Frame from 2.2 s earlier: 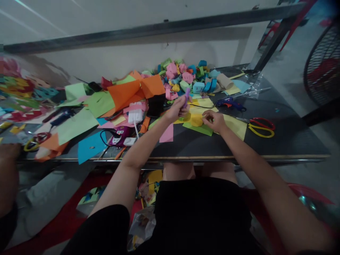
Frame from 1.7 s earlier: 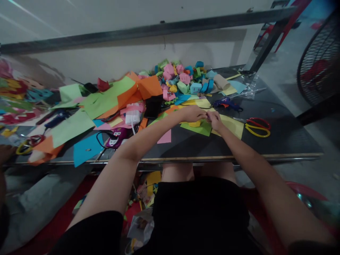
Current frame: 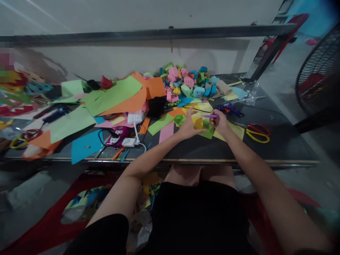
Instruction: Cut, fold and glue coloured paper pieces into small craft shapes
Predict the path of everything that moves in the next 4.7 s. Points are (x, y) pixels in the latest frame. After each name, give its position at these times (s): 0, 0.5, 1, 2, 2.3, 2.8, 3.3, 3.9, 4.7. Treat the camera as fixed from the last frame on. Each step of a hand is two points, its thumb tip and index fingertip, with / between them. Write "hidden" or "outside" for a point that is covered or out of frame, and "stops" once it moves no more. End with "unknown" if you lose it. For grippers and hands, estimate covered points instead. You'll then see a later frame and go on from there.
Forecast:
left hand: (205, 129)/(195, 105) (199, 130)/(196, 113) (199, 134)/(198, 121) stops
right hand: (214, 108)/(213, 114) (211, 107)/(208, 114) (205, 112)/(211, 119) (203, 115)/(211, 120) (203, 114)/(210, 120) (203, 114)/(210, 121) (203, 115)/(210, 120) (209, 113)/(215, 117) (209, 113)/(215, 117)

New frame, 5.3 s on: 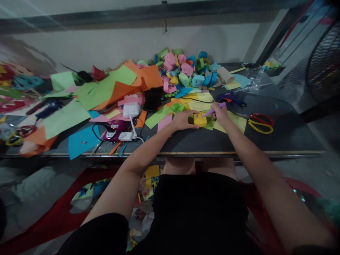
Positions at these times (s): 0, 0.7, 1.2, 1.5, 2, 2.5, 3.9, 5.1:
yellow and orange paper box: (200, 120) (204, 120) (202, 119) (202, 120) (202, 120) (202, 120) (202, 120) (193, 116)
left hand: (199, 127)/(198, 113) (194, 117)/(195, 109) (201, 126)/(198, 114) (201, 126)/(198, 114) (201, 126)/(198, 115) (201, 126)/(198, 115) (201, 126)/(198, 114) (186, 105)/(180, 94)
right hand: (209, 104)/(215, 108) (209, 100)/(214, 108) (204, 105)/(214, 111) (207, 107)/(214, 111) (206, 106)/(213, 111) (206, 107)/(214, 111) (206, 104)/(212, 111) (219, 94)/(222, 104)

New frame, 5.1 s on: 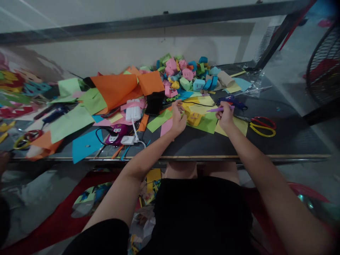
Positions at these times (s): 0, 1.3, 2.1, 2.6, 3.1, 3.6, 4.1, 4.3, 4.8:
purple pen: (219, 109) (206, 112) (183, 94) (169, 102) stops
yellow and orange paper box: (194, 119) (194, 119) (194, 119) (194, 120) (202, 109) (212, 118) stops
left hand: (187, 108)/(181, 98) (196, 116)/(198, 113) (179, 103)/(175, 100) (190, 114)/(190, 109) (195, 122)/(196, 111) (161, 90)/(164, 91) (168, 100)/(167, 100) (165, 90)/(165, 91) (172, 101)/(172, 99)
right hand: (220, 98)/(222, 108) (208, 102)/(207, 113) (212, 111)/(212, 109) (196, 127)/(197, 109) (206, 107)/(202, 108) (214, 113)/(215, 116) (215, 117)/(217, 117) (217, 117)/(218, 117) (217, 121)/(216, 120)

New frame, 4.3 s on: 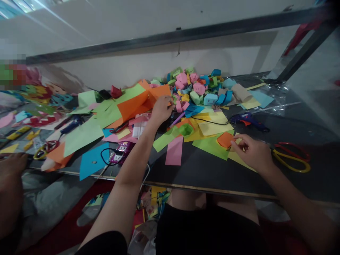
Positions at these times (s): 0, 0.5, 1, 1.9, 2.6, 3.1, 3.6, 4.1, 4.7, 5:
small pale green paper sheet: hidden hidden hidden hidden hidden (189, 91) (215, 135) (223, 128) (215, 122) (213, 122)
left hand: (174, 106)/(173, 106) (180, 119)/(180, 116) (172, 145)/(168, 138) (189, 104)/(187, 105) (202, 107)/(203, 106) (180, 86)/(188, 91) (209, 131)/(205, 134) (217, 132)/(211, 129) (212, 126)/(209, 121) (210, 125)/(207, 120)
right hand: (232, 141)/(233, 139) (231, 146)/(230, 144) (268, 149)/(267, 145) (255, 160)/(252, 152) (246, 161)/(244, 152) (255, 157)/(252, 151) (211, 142)/(212, 134) (220, 136)/(222, 128) (218, 129)/(219, 123) (218, 129)/(218, 125)

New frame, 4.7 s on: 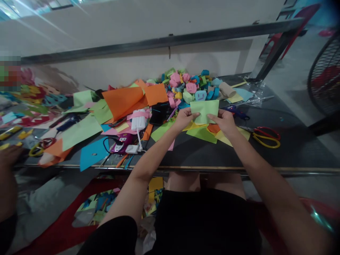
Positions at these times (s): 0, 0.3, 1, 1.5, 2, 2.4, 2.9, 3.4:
small pale green paper sheet: (205, 112) (200, 113) (191, 113) (194, 116) (179, 104) (157, 100) (153, 104) (154, 97)
red and yellow handled scissors: (262, 136) (262, 136) (262, 136) (262, 136) (261, 136) (256, 132) (254, 129) (254, 129)
left hand: (202, 114)/(200, 112) (200, 114)/(198, 111) (195, 112)/(194, 113) (196, 114)/(191, 120) (179, 102)/(178, 108) (162, 99)/(154, 99) (173, 110)/(174, 106) (182, 111)/(183, 109)
right hand: (206, 115)/(208, 113) (206, 115)/(207, 114) (203, 110)/(207, 110) (201, 103)/(200, 101) (270, 140)/(264, 130) (264, 135)/(258, 128) (255, 129)/(257, 123) (255, 130)/(254, 127)

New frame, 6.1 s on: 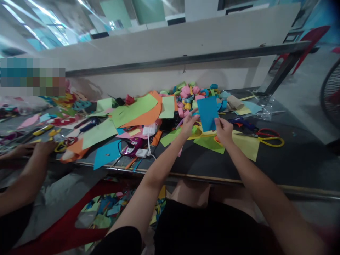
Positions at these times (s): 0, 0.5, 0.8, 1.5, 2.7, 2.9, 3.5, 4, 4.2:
small blue paper sheet: (208, 114) (200, 122) (199, 124) (198, 126) (207, 120) (205, 120) (206, 121) (203, 134) (206, 131)
left hand: (198, 114)/(199, 112) (196, 121)/(200, 121) (199, 122)/(200, 122) (203, 122)/(201, 124) (201, 119)/(198, 120) (200, 119)/(197, 119) (200, 119)/(198, 120) (209, 133)/(207, 135) (210, 131)/(206, 136)
right hand: (215, 118)/(216, 126) (206, 123)/(206, 129) (201, 128)/(201, 131) (196, 134)/(199, 135) (221, 116)/(220, 121) (221, 116)/(220, 121) (221, 116)/(219, 119) (212, 123)/(213, 125) (213, 121)/(214, 123)

